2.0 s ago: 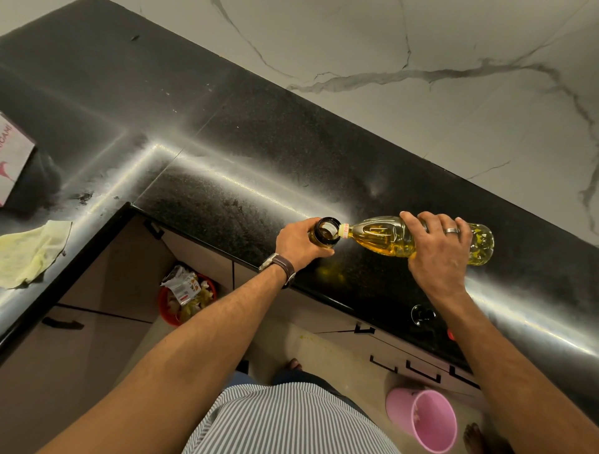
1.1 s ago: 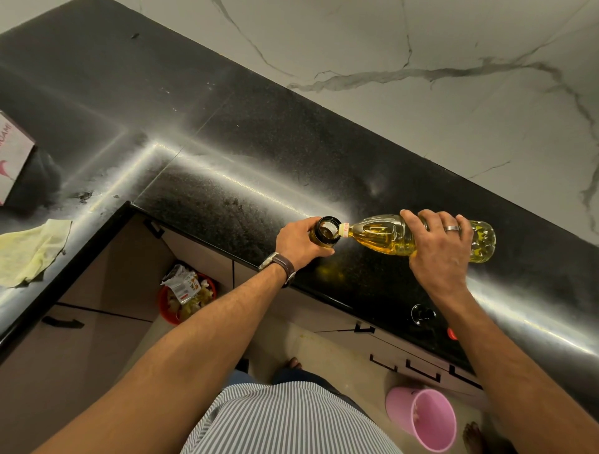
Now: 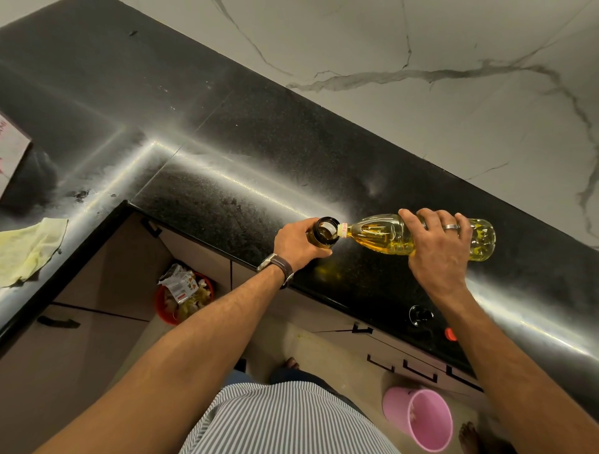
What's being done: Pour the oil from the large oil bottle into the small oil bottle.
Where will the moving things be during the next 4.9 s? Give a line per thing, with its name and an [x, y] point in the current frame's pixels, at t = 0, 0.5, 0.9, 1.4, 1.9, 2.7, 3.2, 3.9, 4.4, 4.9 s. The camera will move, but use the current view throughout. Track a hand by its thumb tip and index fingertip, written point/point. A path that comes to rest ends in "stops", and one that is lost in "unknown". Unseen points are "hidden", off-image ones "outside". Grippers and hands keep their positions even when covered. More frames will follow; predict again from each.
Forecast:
large clear plastic oil bottle: [418, 235] [418, 235] [419, 234] [420, 233] [420, 232] [422, 229] [422, 228] [422, 226] stops
right hand: [419, 245]/[412, 208] [420, 245]/[412, 208] [421, 242]/[412, 208] [420, 241]/[412, 207] [422, 241]/[412, 205] [425, 238]/[411, 203] [427, 237]/[411, 203] [425, 235]/[409, 200] stops

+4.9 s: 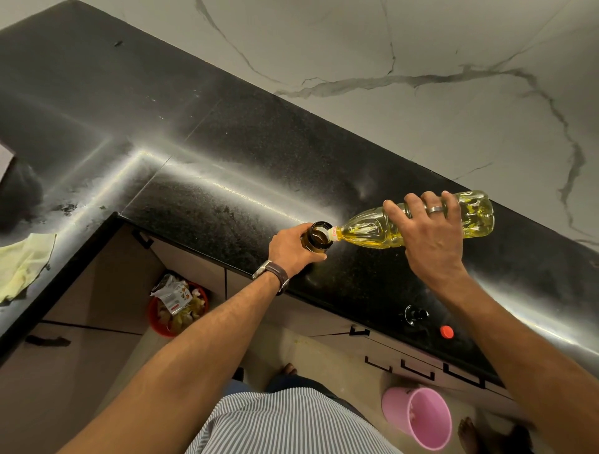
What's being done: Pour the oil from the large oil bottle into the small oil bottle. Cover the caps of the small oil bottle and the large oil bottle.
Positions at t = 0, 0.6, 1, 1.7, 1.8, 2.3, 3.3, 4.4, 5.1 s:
large clear plastic oil bottle: [415, 223] [415, 219] [414, 216] [413, 212] [413, 212] [412, 210] [413, 211] [403, 234] [417, 259]
right hand: [416, 236]/[398, 200] [414, 234]/[397, 198] [417, 236]/[396, 198] [414, 234]/[394, 195] [415, 233]/[394, 196] [414, 233]/[394, 193] [413, 234]/[394, 194] [378, 255]/[415, 222] [387, 265]/[425, 250]

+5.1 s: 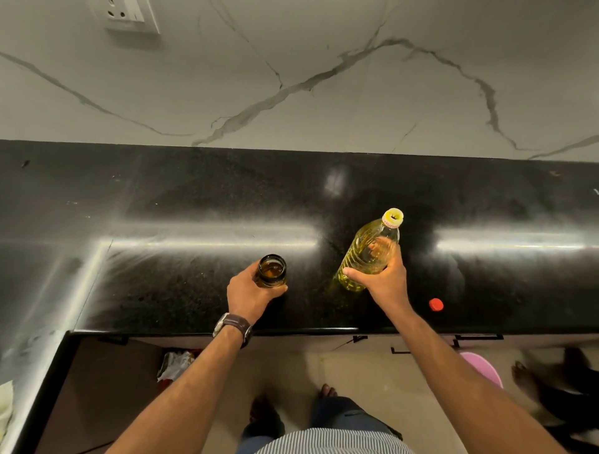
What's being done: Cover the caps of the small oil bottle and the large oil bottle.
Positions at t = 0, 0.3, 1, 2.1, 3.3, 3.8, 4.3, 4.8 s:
red bottle cap: [436, 304] [436, 304] [436, 304] [436, 304] [436, 304] [436, 304] [432, 305] [406, 218]
left hand: [286, 288]/[272, 265] [287, 287]/[274, 265] [286, 289]/[272, 265] [287, 285]/[274, 277] [286, 288]/[273, 265] [316, 324]/[290, 310] [406, 272]/[349, 230] [398, 264]/[365, 230]
right hand: [344, 271]/[376, 240] [343, 282]/[374, 246] [397, 311]/[410, 301] [255, 258]/[268, 254] [319, 315]/[326, 303] [427, 311]/[443, 303] [424, 307]/[428, 297] [407, 229]/[395, 207]

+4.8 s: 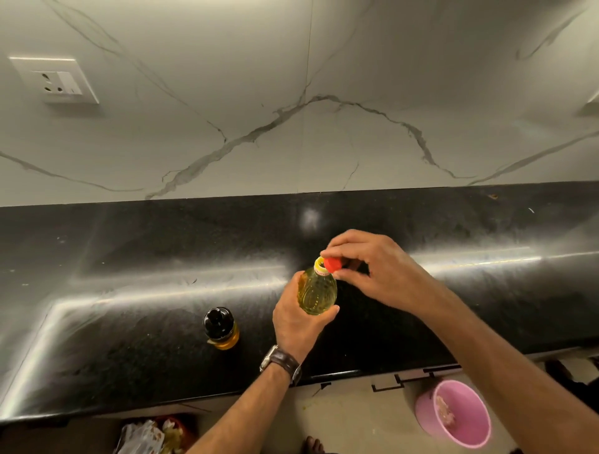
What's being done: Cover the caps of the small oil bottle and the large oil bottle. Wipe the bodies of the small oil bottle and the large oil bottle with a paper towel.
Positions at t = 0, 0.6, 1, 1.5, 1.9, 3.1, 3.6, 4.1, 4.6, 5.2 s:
pale yellow paper towel: outside outside outside outside outside outside outside [165, 388] [222, 307] [224, 313]
left hand: [340, 307]/[307, 274] [338, 307]/[309, 274] [338, 307]/[308, 274] [338, 309]/[302, 270] [217, 384]/[190, 362] unknown
right hand: [334, 275]/[320, 254] [314, 272]/[319, 250] [321, 272]/[305, 254] [317, 273]/[308, 252] [313, 290]/[305, 251] outside outside [190, 363]/[182, 363] [217, 336]/[212, 322] [224, 330]/[219, 320]

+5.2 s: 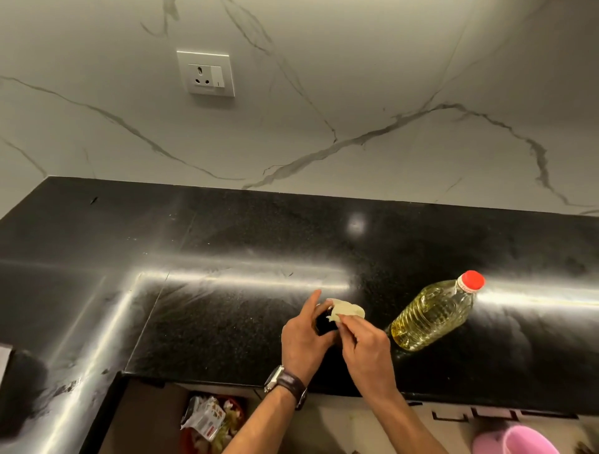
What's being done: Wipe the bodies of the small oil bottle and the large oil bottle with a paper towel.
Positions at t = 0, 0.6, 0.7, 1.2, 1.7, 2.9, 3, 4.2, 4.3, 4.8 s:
pale yellow paper towel: [345, 312] [347, 312] [348, 312] [354, 313] [351, 322] [327, 287] [318, 299] [355, 303] [358, 307] [360, 313]
left hand: [338, 330]/[320, 290] [339, 329]/[322, 292] [341, 332]/[322, 292] [332, 331]/[327, 298] [333, 326]/[323, 295] [340, 325]/[307, 280] [338, 328]/[306, 279] [342, 323]/[346, 303] stops
right hand: [340, 329]/[336, 318] [326, 342]/[331, 315] [326, 341]/[335, 309] [335, 332]/[336, 302] [322, 361]/[328, 332] [330, 319]/[325, 311] [333, 331]/[325, 321] [351, 314]/[337, 305] [348, 319]/[336, 312] [359, 325]/[342, 314]

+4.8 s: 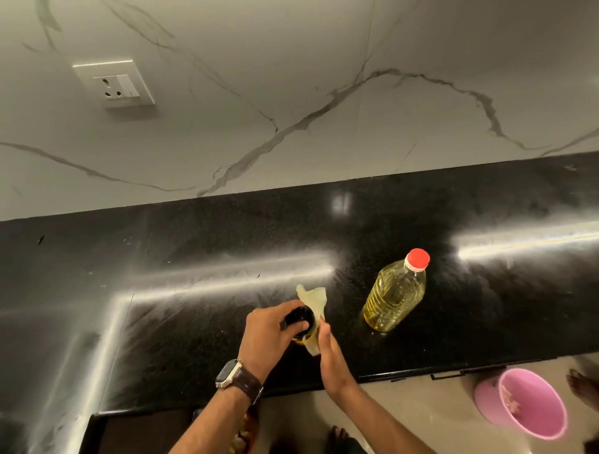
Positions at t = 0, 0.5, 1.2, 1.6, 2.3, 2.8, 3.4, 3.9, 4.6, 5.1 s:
pale yellow paper towel: [314, 313] [288, 302] [309, 326] [305, 328] [301, 306] [314, 322] [312, 316] [311, 319] [328, 357] [371, 419]
left hand: [305, 323]/[305, 302] [305, 323]/[306, 303] [305, 322]/[306, 301] [303, 319]/[305, 303] [303, 325]/[304, 302] [301, 322]/[304, 302] [301, 321]/[304, 300] [305, 323]/[302, 301] [303, 323]/[300, 300] [294, 333]/[320, 311]
right hand: [316, 324]/[308, 311] [317, 293]/[285, 312] [316, 291]/[285, 312] [333, 297]/[298, 308] [307, 272]/[291, 318] [300, 325]/[300, 306] [307, 337]/[298, 315] [321, 323]/[304, 305] [338, 353]/[334, 351] [379, 409]/[374, 409]

